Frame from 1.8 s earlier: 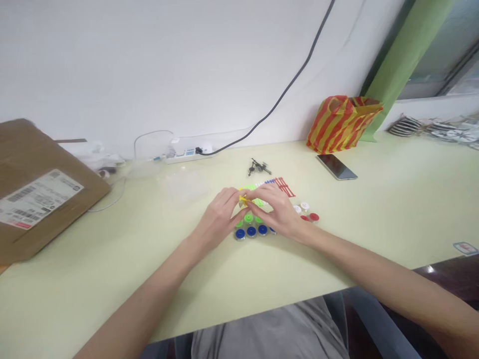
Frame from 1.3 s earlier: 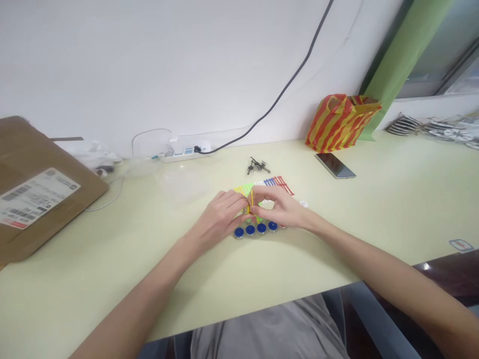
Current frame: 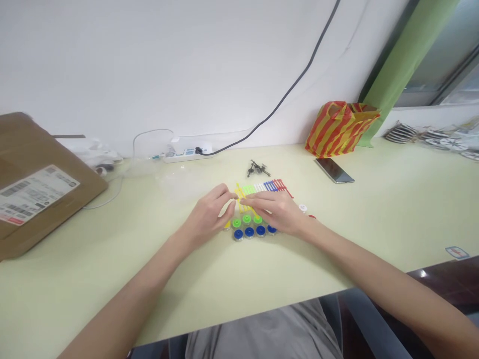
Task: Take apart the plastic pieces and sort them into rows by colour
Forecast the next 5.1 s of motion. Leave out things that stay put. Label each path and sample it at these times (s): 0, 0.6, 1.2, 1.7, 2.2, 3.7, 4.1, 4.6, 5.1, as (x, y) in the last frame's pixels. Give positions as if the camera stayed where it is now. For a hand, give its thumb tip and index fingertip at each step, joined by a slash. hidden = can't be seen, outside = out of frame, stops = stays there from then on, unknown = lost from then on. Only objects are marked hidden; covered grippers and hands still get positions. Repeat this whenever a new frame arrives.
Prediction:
yellow plastic arrow: (240, 200) (225, 196) (211, 201) (214, 200) (222, 203) (233, 204) (237, 203) stops
yellow round plastic base: hidden (206, 192) (198, 194) hidden hidden (219, 199) (223, 199) (223, 198) (213, 202)
left hand: (232, 202)/(239, 205) (224, 190)/(223, 196) (211, 198)/(210, 200) (207, 200)/(207, 203) (220, 204)/(213, 211) (235, 201)/(233, 204) (239, 201)/(236, 203) (238, 201)/(237, 203) (236, 184)/(239, 167)
right hand: (256, 206)/(241, 206) (260, 206)/(237, 197) (263, 202)/(250, 205) (263, 204)/(253, 209) (262, 204)/(253, 210) (262, 203)/(254, 209) (261, 203)/(253, 208) (261, 204)/(254, 210) (258, 201)/(245, 197)

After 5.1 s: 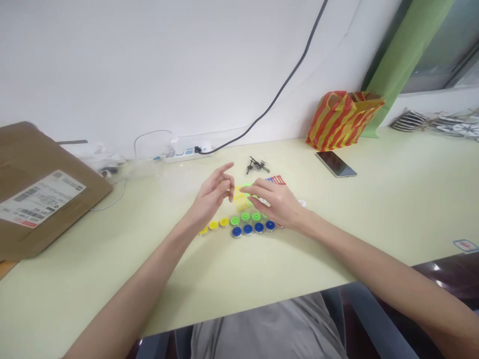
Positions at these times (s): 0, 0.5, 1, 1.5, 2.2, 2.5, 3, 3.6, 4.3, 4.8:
yellow round plastic base: (212, 200) (199, 205) (184, 211) (171, 237) (190, 235) (190, 232) (190, 232) (190, 232) hidden hidden
black plastic arrow: hidden hidden hidden hidden hidden hidden (263, 165) (269, 150) (236, 206) (237, 207)
black round plastic base: hidden hidden hidden hidden hidden hidden hidden (274, 148) (236, 207) (237, 206)
left hand: (232, 182)/(235, 165) (246, 201)/(245, 178) (189, 213)/(189, 206) (177, 238)/(172, 232) (192, 237)/(194, 231) (188, 225)/(193, 217) (206, 185)/(213, 180) (196, 189)/(205, 183) (235, 204)/(242, 201) (236, 208)/(245, 201)
right hand: (254, 198)/(242, 195) (246, 204)/(233, 200) (257, 200)/(245, 203) (257, 202)/(247, 207) (257, 205)/(247, 210) (263, 191)/(253, 195) (268, 165)/(265, 156) (275, 151)/(270, 150) (238, 206)/(238, 205) (238, 207)/(242, 206)

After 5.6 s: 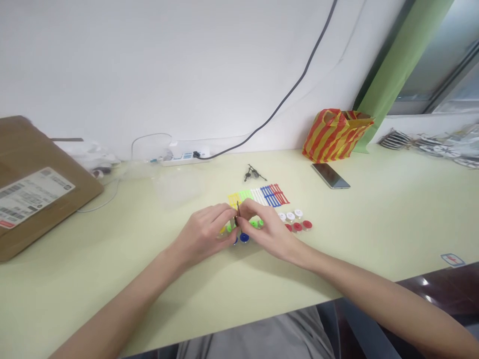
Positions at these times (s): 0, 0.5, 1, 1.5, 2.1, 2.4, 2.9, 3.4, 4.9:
black plastic arrow: (239, 214) (243, 229) (266, 267) (266, 267) (255, 283) (248, 283) (247, 218) (295, 185) hidden
black round plastic base: (237, 219) (237, 231) (226, 223) (226, 217) (218, 216) (218, 216) hidden hidden hidden
left hand: (233, 224)/(237, 224) (232, 237)/(235, 239) (227, 228)/(228, 229) (226, 222)/(230, 221) (218, 219)/(223, 222) (221, 216)/(222, 223) (210, 209)/(224, 204) (211, 213)/(234, 201) (223, 215)/(241, 203)
right hand: (241, 221)/(245, 226) (244, 233)/(249, 231) (244, 215)/(251, 212) (260, 301)/(268, 284) (257, 278)/(260, 286) (252, 280)/(257, 285) (251, 222)/(248, 220) (295, 184)/(292, 183) (292, 174)/(283, 175)

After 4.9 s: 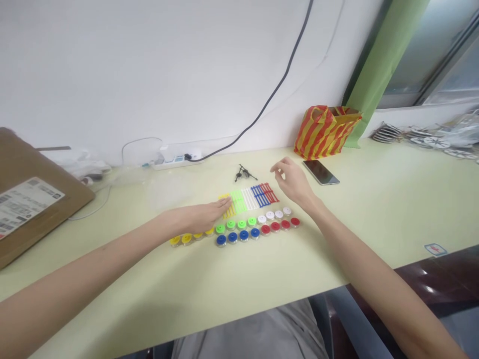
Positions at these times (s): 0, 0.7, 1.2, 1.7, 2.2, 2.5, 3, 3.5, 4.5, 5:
left hand: (212, 218)/(231, 204) (210, 216)/(231, 202) (210, 217)/(232, 202) (211, 217)/(232, 202) (213, 216)/(232, 201) (209, 216)/(232, 200) (216, 211)/(237, 199) (212, 208)/(235, 195) (185, 216)/(196, 197) (186, 217)/(197, 198)
right hand: (279, 173)/(271, 175) (257, 197)/(238, 196) (252, 208)/(229, 203) (252, 208)/(230, 204) (252, 205)/(230, 200) (255, 201)/(234, 197) (257, 200)/(238, 197) (258, 198)/(240, 191) (264, 205)/(247, 205) (261, 204)/(248, 205)

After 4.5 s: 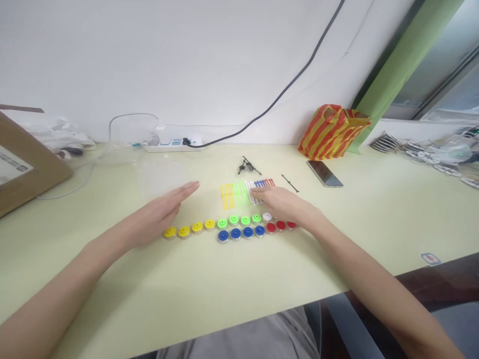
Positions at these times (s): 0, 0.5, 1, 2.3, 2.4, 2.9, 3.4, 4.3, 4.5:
right hand: (269, 202)/(250, 200) (266, 199)/(251, 199) (265, 198)/(250, 197) (273, 197)/(259, 195) (272, 197)/(259, 194) (280, 188)/(268, 184) (282, 196)/(269, 191) (283, 185)/(269, 180) (276, 182)/(261, 171)

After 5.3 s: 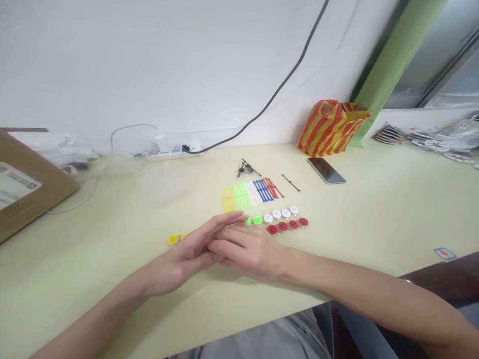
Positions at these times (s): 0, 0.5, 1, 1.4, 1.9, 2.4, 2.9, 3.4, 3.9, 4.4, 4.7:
black plastic arrow: (290, 182) (290, 182) (290, 182) (290, 182) (290, 182) (290, 182) (293, 182) (292, 177) (286, 169) (283, 177) (286, 180)
black round plastic base: hidden (215, 238) (209, 252) (208, 251) (211, 243) stops
left hand: (224, 253)/(240, 217) (176, 196)/(182, 183) (175, 205)/(193, 192) (175, 206)/(192, 192) (173, 203)/(189, 189) (177, 201)/(189, 189) (179, 203)/(191, 190) (179, 206)/(193, 193) (181, 208)/(197, 196) stops
right hand: (217, 249)/(214, 254) (217, 244)/(210, 238) (211, 254)/(209, 251) (215, 250)/(213, 252) (233, 214)/(228, 216) (286, 174)/(287, 174) (292, 181)/(294, 183) (293, 177)/(295, 179) (287, 171)/(283, 170) (285, 177)/(282, 179) (286, 175)/(284, 177)

